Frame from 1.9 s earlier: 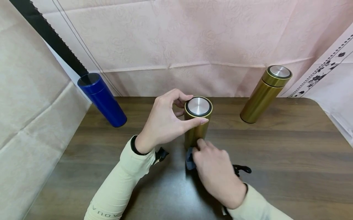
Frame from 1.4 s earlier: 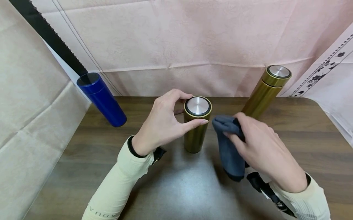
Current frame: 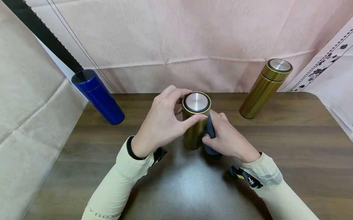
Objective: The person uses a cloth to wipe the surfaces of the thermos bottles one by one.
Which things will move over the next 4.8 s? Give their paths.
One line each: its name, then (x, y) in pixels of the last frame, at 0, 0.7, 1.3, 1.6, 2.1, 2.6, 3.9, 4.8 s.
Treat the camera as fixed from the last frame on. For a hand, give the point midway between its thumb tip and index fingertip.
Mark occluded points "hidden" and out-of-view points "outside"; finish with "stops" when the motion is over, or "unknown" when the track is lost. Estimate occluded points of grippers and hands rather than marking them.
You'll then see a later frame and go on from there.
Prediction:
gold thermos bottle: (195, 122) (194, 122) (194, 123) (194, 122) (193, 124) (193, 124) (194, 130) (191, 128)
dark gray-blue cloth: (210, 134) (221, 136) (217, 125) (212, 135) (212, 142) (229, 129) (208, 145) (218, 127)
left hand: (197, 107) (197, 107) (200, 107) (199, 108) (197, 109) (198, 109) (199, 115) (194, 116)
right hand: (201, 126) (211, 124) (209, 111) (202, 119) (202, 130) (217, 116) (194, 129) (209, 111)

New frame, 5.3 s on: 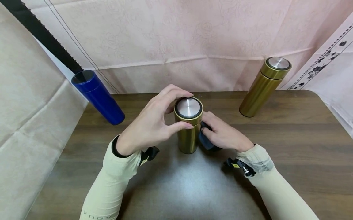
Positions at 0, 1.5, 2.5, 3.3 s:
dark gray-blue cloth: (206, 138) (208, 135) (210, 137) (226, 122)
left hand: (193, 113) (192, 111) (189, 108) (184, 119)
right hand: (194, 123) (196, 120) (197, 124) (211, 109)

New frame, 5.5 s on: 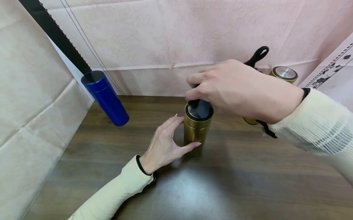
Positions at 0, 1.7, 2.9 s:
dark gray-blue cloth: (201, 108) (201, 116) (197, 111)

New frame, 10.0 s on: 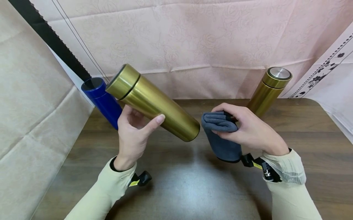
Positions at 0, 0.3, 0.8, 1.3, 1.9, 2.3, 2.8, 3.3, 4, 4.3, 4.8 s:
gold thermos bottle: (155, 104) (145, 99) (140, 96) (137, 97) (144, 98) stops
dark gray-blue cloth: (221, 135) (218, 134) (211, 134) (203, 134) (208, 137) (204, 136) (205, 141) (207, 133) (209, 137) (210, 130) (205, 139)
left hand: (155, 108) (143, 103) (136, 99) (135, 101) (141, 101) (141, 102) (142, 100) (144, 104) stops
right hand: (211, 125) (207, 125) (199, 126) (192, 120) (195, 126) (191, 123) (191, 130) (196, 118) (196, 126) (200, 115) (191, 129)

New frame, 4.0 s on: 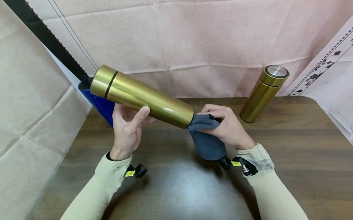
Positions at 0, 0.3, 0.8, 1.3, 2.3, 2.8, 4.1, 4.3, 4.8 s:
dark gray-blue cloth: (207, 136) (209, 129) (203, 138) (205, 134) (209, 132) (205, 131) (206, 137) (207, 137) (209, 131)
right hand: (194, 125) (198, 114) (189, 128) (192, 120) (197, 120) (194, 117) (191, 128) (194, 127) (196, 116)

